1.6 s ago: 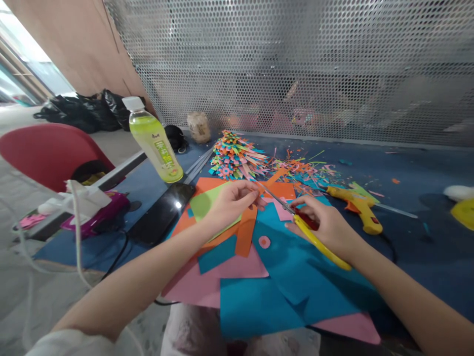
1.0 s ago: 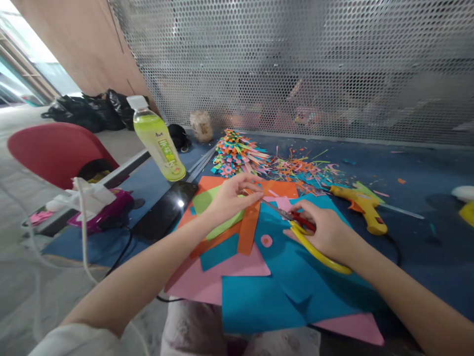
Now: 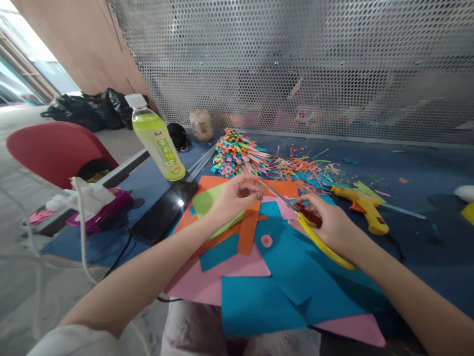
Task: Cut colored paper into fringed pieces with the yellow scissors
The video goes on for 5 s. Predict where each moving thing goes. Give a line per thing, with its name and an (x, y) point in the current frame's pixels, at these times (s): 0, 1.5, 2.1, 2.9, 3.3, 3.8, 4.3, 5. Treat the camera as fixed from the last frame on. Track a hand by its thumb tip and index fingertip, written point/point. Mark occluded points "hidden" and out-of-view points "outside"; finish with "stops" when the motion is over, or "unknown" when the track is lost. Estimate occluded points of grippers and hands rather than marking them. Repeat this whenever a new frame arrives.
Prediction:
yellow-handled scissors: (304, 221) (314, 203) (308, 216) (310, 217) stops
small orange paper strip: (256, 182) (260, 191) (259, 185) (260, 184) (260, 185) (261, 186) (263, 190) (264, 190)
left hand: (264, 194)/(261, 180) (264, 193)/(262, 188) (259, 188)/(261, 181) (259, 182)/(255, 176) (260, 186)/(258, 177) (261, 186)/(258, 172) (270, 188)/(267, 198) (270, 187)/(266, 197)
right hand: (293, 223)/(296, 211) (306, 200)/(315, 194) (293, 214)/(298, 204) (295, 219)/(297, 207) (293, 221)/(295, 209) (293, 223)/(295, 211) stops

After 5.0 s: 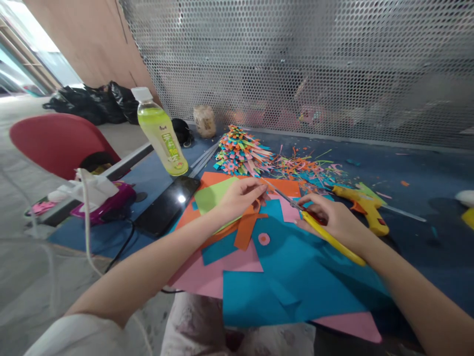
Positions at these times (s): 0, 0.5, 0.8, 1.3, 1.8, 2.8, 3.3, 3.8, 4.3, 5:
yellow-handled scissors: (310, 219) (311, 219) (310, 219) (311, 220) (310, 219) (308, 219) (309, 219) (306, 218) (308, 210) (311, 208)
small orange paper strip: (267, 188) (268, 188) (268, 189) (268, 189) (269, 189) (269, 192) (270, 193) (272, 198) (250, 198) (266, 194)
left hand: (273, 184)/(269, 195) (274, 186)/(271, 195) (273, 186)/(270, 195) (272, 187)/(268, 197) (275, 189)/(270, 198) (276, 192)/(269, 201) (278, 193)/(269, 202) (275, 196)/(268, 207) (247, 199)/(243, 207) (272, 202)/(276, 174)
right hand: (293, 222)/(298, 212) (293, 222)/(298, 212) (293, 222)/(298, 211) (294, 224)/(298, 213) (294, 223)/(297, 212) (294, 222)/(297, 212) (292, 223)/(297, 213) (292, 219)/(300, 212) (300, 209)/(308, 205) (306, 207)/(310, 201)

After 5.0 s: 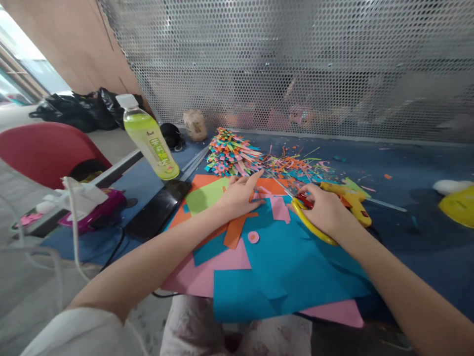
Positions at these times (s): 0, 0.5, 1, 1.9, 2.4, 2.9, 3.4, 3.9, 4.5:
yellow-handled scissors: (298, 205) (301, 200) (310, 194) (293, 207) (290, 210) (289, 214) (286, 219) (293, 215) (292, 218)
small orange paper strip: (256, 193) (255, 194) (277, 168) hidden hidden hidden hidden hidden hidden
thin pink paper strip: (258, 201) (258, 201) (258, 201) (259, 197) (248, 180) (267, 201) (267, 210) (248, 182) (250, 183)
left hand: (262, 201)/(264, 173) (256, 196)/(263, 174) (278, 175)/(277, 167) (251, 212)/(265, 201) (259, 195)/(253, 181) (276, 213)/(263, 197) (272, 223)/(273, 195) (256, 186)/(241, 169) (257, 188)/(241, 174)
right hand: (294, 203)/(298, 197) (298, 200)/(301, 193) (308, 194)/(310, 187) (291, 206)/(293, 200) (279, 209)/(284, 197) (277, 218)/(277, 199) (277, 221)/(276, 202) (279, 220)/(282, 206) (276, 221)/(279, 207)

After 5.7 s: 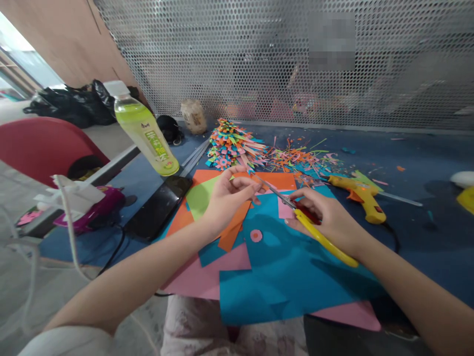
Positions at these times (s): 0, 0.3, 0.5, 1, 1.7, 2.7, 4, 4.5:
yellow-handled scissors: (302, 217) (303, 217) (302, 216) (302, 215) (305, 204) (316, 194) (305, 197) (312, 195)
thin pink paper strip: (254, 178) (255, 178) (254, 178) (253, 178) (264, 192) (278, 163) hidden hidden
left hand: (263, 184)/(245, 172) (265, 184)/(246, 172) (264, 183)/(247, 172) (268, 187)/(253, 176) (256, 200)/(258, 181) (277, 171)/(284, 164) (253, 208)/(280, 185) (255, 213)/(274, 185)
right hand: (284, 218)/(288, 207) (285, 218)/(289, 208) (285, 219)/(290, 208) (286, 219)/(291, 207) (298, 203)/(302, 194) (312, 191)/(314, 183) (303, 197)/(305, 189) (309, 193)/(311, 184)

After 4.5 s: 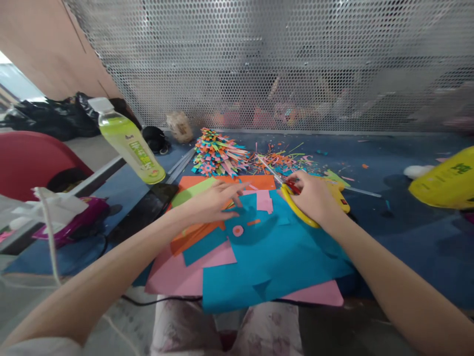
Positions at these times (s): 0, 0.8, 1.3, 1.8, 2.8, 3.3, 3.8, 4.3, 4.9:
yellow-handled scissors: (287, 192) (293, 185) (287, 193) (286, 191) (290, 186) (280, 197) (279, 199) (278, 201) (277, 202)
light green paper sheet: (191, 195) (191, 195) (191, 195) (191, 195) (191, 195) (189, 209) (189, 207) (183, 208) (187, 208)
left hand: (237, 212)/(252, 185) (256, 168)/(261, 135) (229, 183)/(240, 162) (231, 179)/(240, 155) (258, 162)/(258, 141) (218, 202)/(220, 184) (220, 203)/(220, 183) (218, 202)/(232, 182) (210, 199)/(219, 194)
right hand: (284, 191)/(286, 183) (289, 184)/(291, 176) (283, 191)/(283, 184) (282, 191)/(283, 183) (287, 186)/(289, 180) (277, 196)/(279, 189) (275, 199)/(277, 192) (273, 200)/(275, 195) (274, 202)/(274, 195)

